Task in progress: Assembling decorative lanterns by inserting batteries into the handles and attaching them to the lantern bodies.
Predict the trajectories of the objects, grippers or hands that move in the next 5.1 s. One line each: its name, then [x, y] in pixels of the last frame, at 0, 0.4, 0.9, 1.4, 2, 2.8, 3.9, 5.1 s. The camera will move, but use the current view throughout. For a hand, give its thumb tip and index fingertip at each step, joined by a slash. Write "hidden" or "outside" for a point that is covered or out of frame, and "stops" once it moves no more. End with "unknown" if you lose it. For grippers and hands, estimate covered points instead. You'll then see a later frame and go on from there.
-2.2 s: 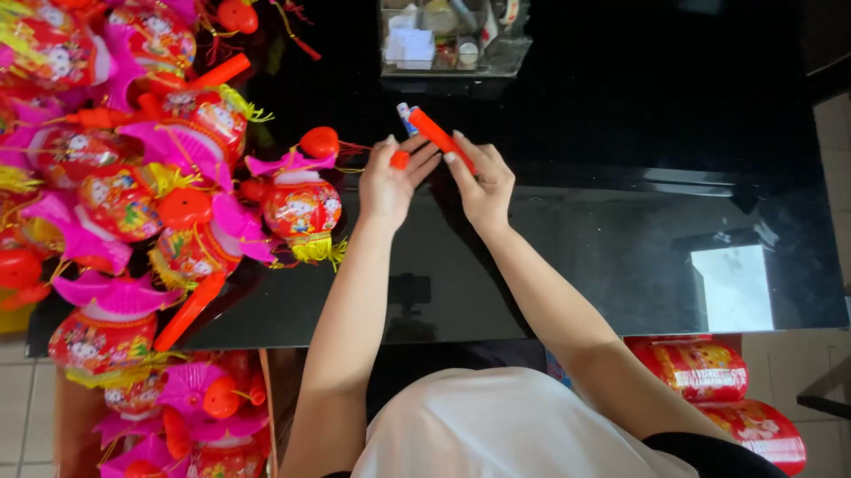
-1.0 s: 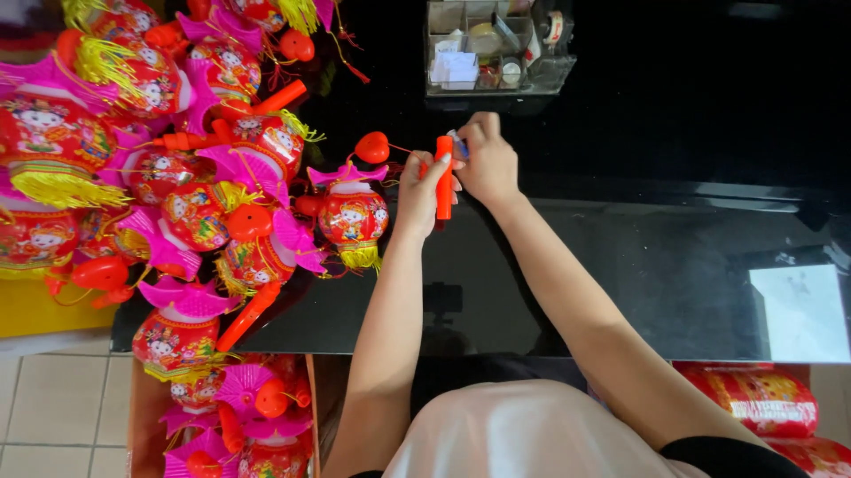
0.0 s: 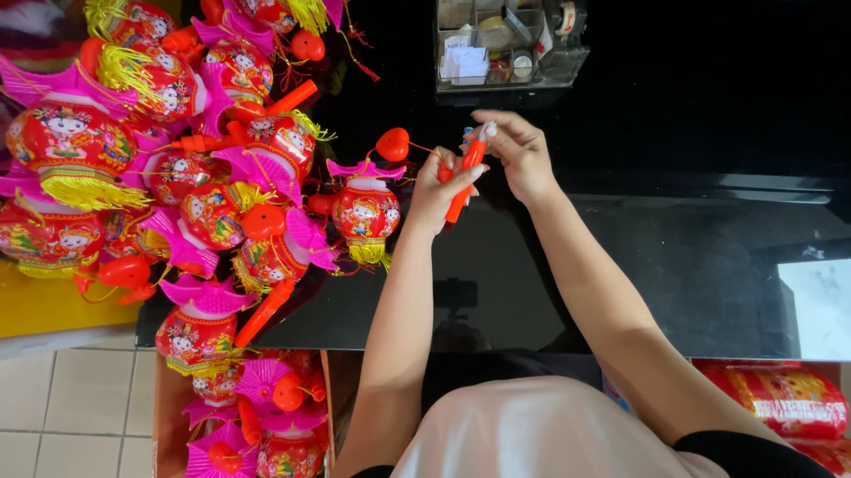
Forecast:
red tube lantern handle: [464, 182] [437, 165] [447, 167] [419, 171] [431, 192] [462, 186] [487, 156] [488, 178]
blue and white battery: [467, 137] [468, 135] [474, 139] [386, 157] [424, 144] [494, 120] [478, 127] hidden
left hand: [483, 168]/[453, 168] [443, 150]/[424, 158] [457, 156]/[435, 161] [414, 149]/[406, 153] [424, 175]/[439, 163] [466, 176]/[453, 177] [439, 138]/[447, 141] [462, 152]/[451, 139]
right hand: [487, 126]/[478, 110] [448, 157]/[447, 133] [491, 138]/[475, 132] [420, 174]/[404, 144] [392, 181]/[388, 171] [493, 122]/[496, 94] [494, 177]/[485, 160] [481, 188]/[491, 172]

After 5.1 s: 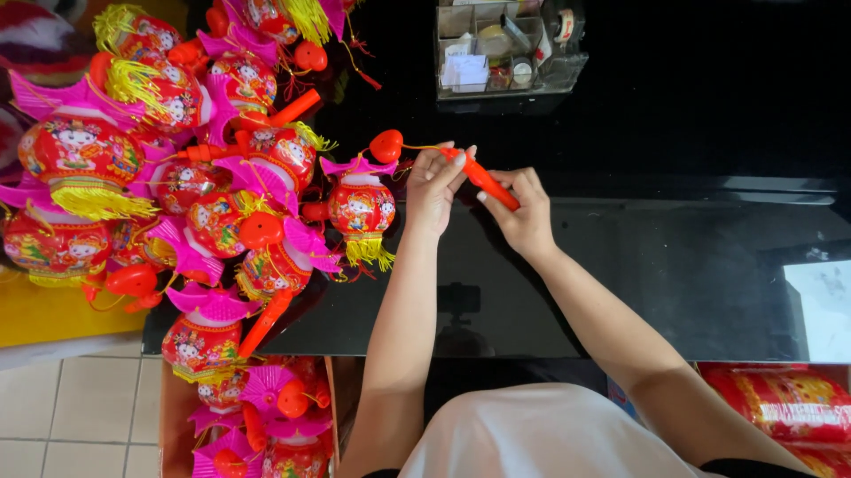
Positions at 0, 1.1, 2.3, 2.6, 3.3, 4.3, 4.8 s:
left hand: [463, 158]/[453, 145] [468, 160]/[460, 141] [475, 160]/[468, 141] [476, 163]/[471, 141] [479, 169]/[472, 142] [479, 170]/[478, 144] [483, 162]/[476, 159]
right hand: [482, 193]/[492, 177] [492, 189]/[490, 181] [494, 185]/[494, 174] [486, 195]/[494, 179] [482, 195]/[493, 171] [497, 183]/[489, 173] [482, 196]/[482, 187]

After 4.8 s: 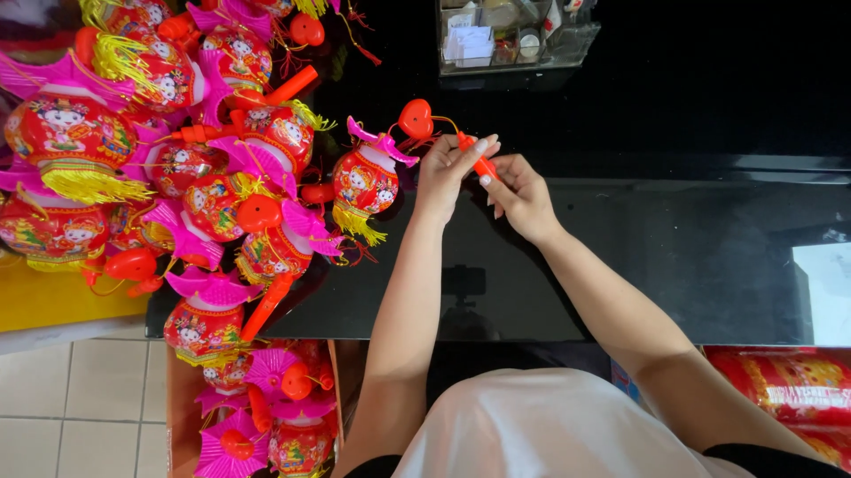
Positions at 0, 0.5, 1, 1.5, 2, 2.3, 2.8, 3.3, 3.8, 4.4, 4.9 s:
red tube lantern handle: [485, 169] [490, 169] [490, 160] [492, 169] [501, 175] [488, 171] [494, 178] [508, 187] [504, 192] [498, 193] [497, 176]
left hand: [487, 141]/[480, 138] [488, 145]/[478, 133] [488, 144]/[477, 129] [491, 146]/[479, 130] [486, 150]/[479, 128] [483, 148]/[478, 131] [482, 150]/[481, 132] [484, 160]/[494, 140] [479, 159]/[492, 143] [478, 164]/[484, 141] [482, 155]/[475, 146]
right hand: [486, 177]/[486, 168] [481, 181]/[492, 160] [499, 169]/[500, 151] [485, 178]/[492, 167] [506, 162]/[488, 169] [487, 183]/[491, 174] [496, 168]/[486, 187] [505, 165]/[490, 180] [499, 174]/[485, 195] [489, 185]/[479, 180] [483, 181]/[481, 167]

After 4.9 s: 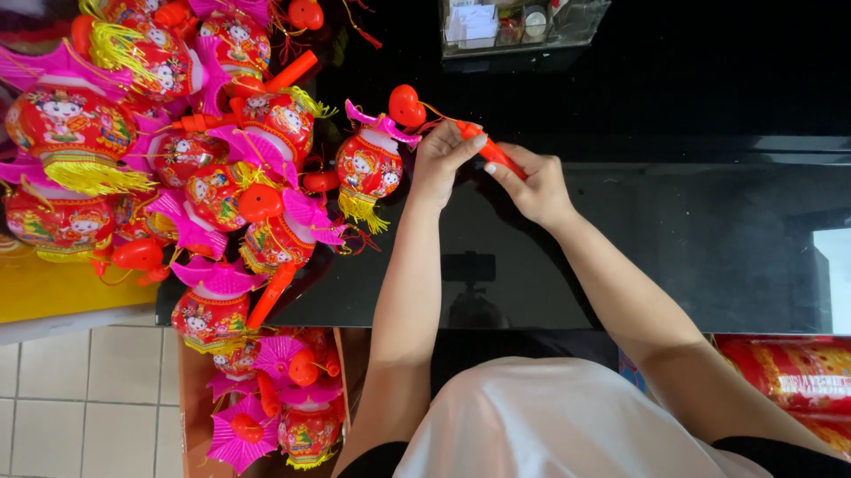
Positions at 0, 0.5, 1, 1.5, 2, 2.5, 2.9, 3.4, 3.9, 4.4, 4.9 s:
red tube lantern handle: [501, 159] [506, 168] [497, 152] [498, 152] [502, 165] [515, 165] [523, 160] [533, 157] [518, 180] [513, 185] [492, 175]
red lantern with pink roof and yellow tassel: [368, 165] [368, 165] [368, 165] [368, 165] [368, 165] [375, 153] [410, 147] [428, 174] [442, 191] [456, 196] [449, 218]
left hand: [485, 138]/[478, 128] [485, 141]/[483, 116] [486, 135]/[479, 107] [486, 133]/[479, 104] [492, 137]/[483, 108] [510, 167]/[497, 126] [451, 160]/[394, 96] [404, 150]/[411, 154] [422, 205]/[425, 176] [450, 212]/[443, 180] [474, 244]/[431, 204]
right hand: [486, 164]/[485, 150] [503, 152]/[493, 162] [494, 163]/[509, 148] [497, 156]/[496, 151] [499, 150]/[487, 151] [517, 140]/[505, 167] [525, 140]/[507, 158] [537, 132]/[517, 158] [518, 150]/[501, 161] [511, 156]/[498, 164] [493, 213]/[502, 199]

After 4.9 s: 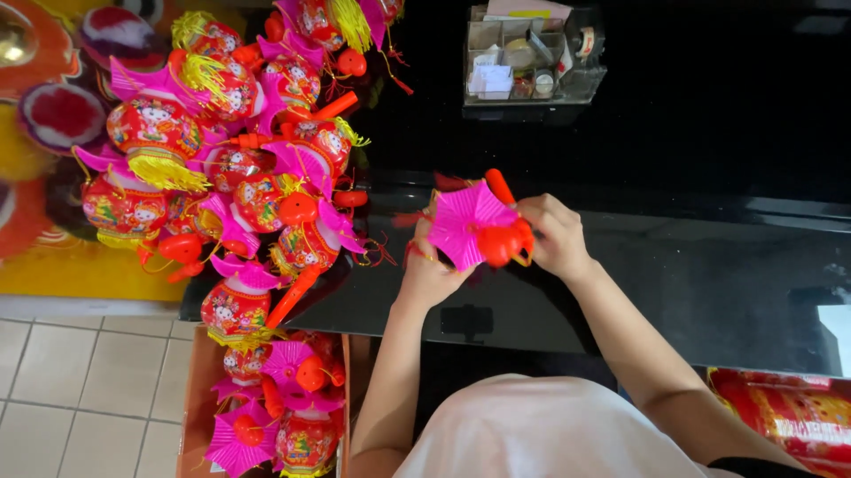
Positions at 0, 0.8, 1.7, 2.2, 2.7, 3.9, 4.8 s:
red tube lantern handle: [504, 194] [525, 214] [527, 202] [512, 181] [518, 178] [506, 183] [507, 142]
red lantern with pink roof and yellow tassel: [464, 228] [456, 219] [392, 195] stops
blue and white battery: hidden hidden hidden hidden hidden [474, 155] [464, 197]
left hand: [484, 257]/[449, 218] [473, 239]/[426, 201] [518, 173]/[523, 159] [492, 164]/[499, 150] [491, 167]/[495, 153] [465, 151]/[480, 151] [453, 172]/[472, 167]
right hand: [503, 227]/[512, 216] [525, 199]/[514, 193] [522, 186]/[508, 191] [532, 184]/[528, 207] [545, 178]/[534, 196] [512, 200]/[517, 194] [502, 144]/[502, 139]

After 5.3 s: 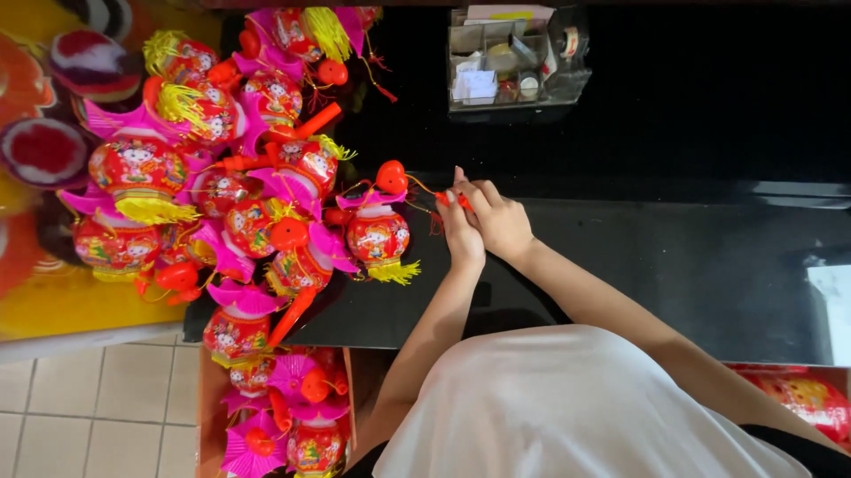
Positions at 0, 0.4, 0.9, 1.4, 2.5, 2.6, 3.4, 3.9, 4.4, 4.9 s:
red tube lantern handle: [465, 202] [474, 200] [484, 197] [478, 234] [483, 226] [481, 224] [491, 223] [498, 223] stops
blue and white battery: [464, 202] [469, 193] [475, 181] stops
left hand: [452, 187]/[456, 179] [466, 177]/[468, 174] [437, 172]/[456, 170] [454, 202]/[459, 190] [448, 194]/[458, 181] [449, 193]/[460, 178] [462, 200]/[462, 180] [471, 197]/[468, 184] stops
right hand: [462, 197]/[465, 175] [473, 184]/[472, 167] [478, 192]/[478, 174] [478, 262]/[472, 259] [488, 238]/[487, 223] [490, 235]/[488, 222] [489, 231]/[492, 216] [492, 229]/[502, 217] stops

